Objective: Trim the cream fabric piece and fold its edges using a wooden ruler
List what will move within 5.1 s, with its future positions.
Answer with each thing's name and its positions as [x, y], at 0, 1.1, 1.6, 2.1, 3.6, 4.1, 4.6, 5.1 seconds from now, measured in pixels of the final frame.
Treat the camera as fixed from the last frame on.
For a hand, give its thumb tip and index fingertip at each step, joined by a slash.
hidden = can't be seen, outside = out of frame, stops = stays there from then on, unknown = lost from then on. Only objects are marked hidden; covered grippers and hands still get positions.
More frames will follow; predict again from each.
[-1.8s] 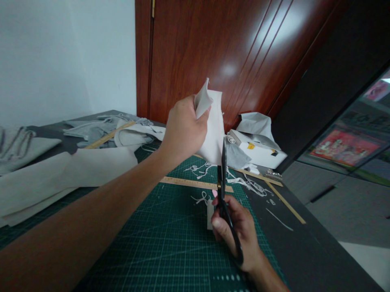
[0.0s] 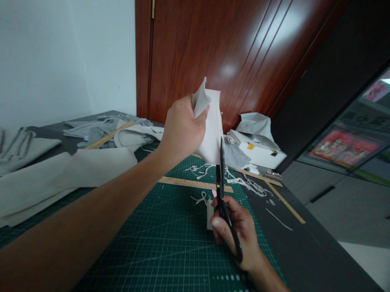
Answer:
folded cream fabric piece: [211, 127] [210, 126] [210, 125] [211, 126] [223, 135] [225, 138] stops
left hand: [208, 106]/[207, 112] [207, 106]/[207, 112] [205, 105]/[205, 110] [207, 104]/[207, 109] [222, 118]/[220, 124] [223, 121]/[221, 128] stops
right hand: [208, 221]/[211, 210] [208, 220]/[211, 210] [205, 221]/[210, 211] [204, 223]/[209, 209] [211, 219]/[214, 204] [214, 221]/[216, 205] [216, 221]/[215, 204] [215, 218]/[215, 205]

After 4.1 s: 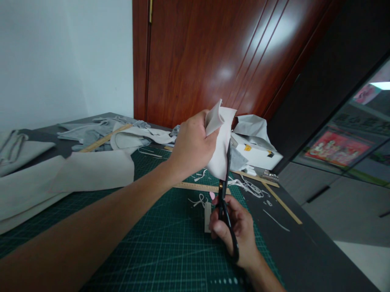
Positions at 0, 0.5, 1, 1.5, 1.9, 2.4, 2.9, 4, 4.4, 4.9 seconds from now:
right hand: [211, 224]/[213, 207] [213, 224]/[212, 207] [211, 221]/[212, 207] [210, 218]/[212, 209] stops

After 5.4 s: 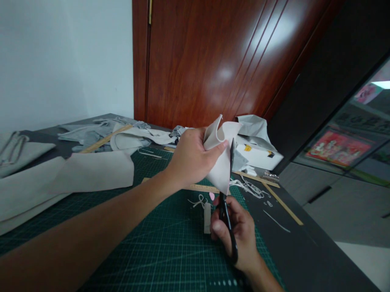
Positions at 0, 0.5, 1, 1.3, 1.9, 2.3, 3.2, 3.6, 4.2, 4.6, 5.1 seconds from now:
black tailor scissors: [224, 200] [223, 204] [225, 207] [225, 207] [225, 210] [226, 213] stops
folded cream fabric piece: [222, 156] [218, 161] [220, 166] [220, 166] [219, 168] [220, 170] stops
left hand: [228, 142]/[222, 150] [223, 146]/[217, 157] [227, 149]/[222, 159] [225, 150]/[220, 159] [224, 151]/[222, 159] [226, 152]/[222, 161] stops
right hand: [209, 223]/[212, 208] [209, 234]/[211, 211] [213, 232]/[212, 207] [212, 232]/[212, 208] [212, 233]/[211, 208] [215, 233]/[211, 208] [217, 230]/[211, 210] [216, 228]/[213, 211] [215, 226]/[212, 213] [212, 224]/[212, 211] [211, 223]/[212, 211]

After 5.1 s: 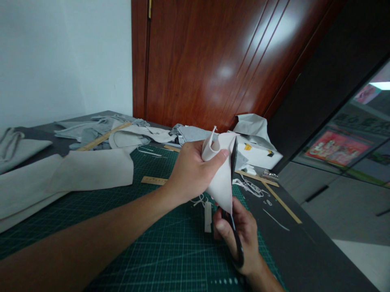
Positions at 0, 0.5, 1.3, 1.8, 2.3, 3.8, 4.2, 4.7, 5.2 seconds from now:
black tailor scissors: [229, 214] [229, 214] [229, 214] [228, 211] [228, 214] [228, 214] [229, 215] [230, 217] [234, 194]
left hand: [227, 151]/[225, 161] [227, 151]/[224, 161] [227, 152]/[224, 159] [226, 148]/[222, 157] [227, 152]/[224, 161] [227, 154]/[225, 161] [227, 155]/[226, 162] [229, 157]/[226, 166] [228, 160]/[224, 162]
right hand: [213, 222]/[213, 210] [211, 220]/[213, 209] [210, 218]/[215, 213] [209, 219]/[213, 210] [212, 221]/[213, 207] [208, 217]/[213, 208] [208, 218]/[214, 208] [210, 214]/[214, 207] [217, 204]/[221, 201]

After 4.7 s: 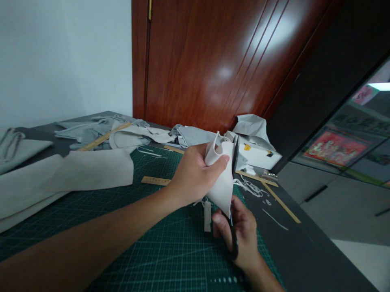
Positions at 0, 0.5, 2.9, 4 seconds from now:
black tailor scissors: [230, 217] [233, 193] [226, 218] hidden
folded cream fabric piece: [222, 175] [218, 173] [102, 174] [102, 174]
long curved cream fabric piece: [133, 136] [133, 136] [133, 136] [143, 128]
left hand: [228, 157]/[226, 166] [227, 160]/[224, 162] [152, 179]/[157, 175] [145, 123]/[141, 117]
right hand: [209, 214]/[214, 207] [217, 203]/[220, 200] [244, 245]/[232, 222] unknown

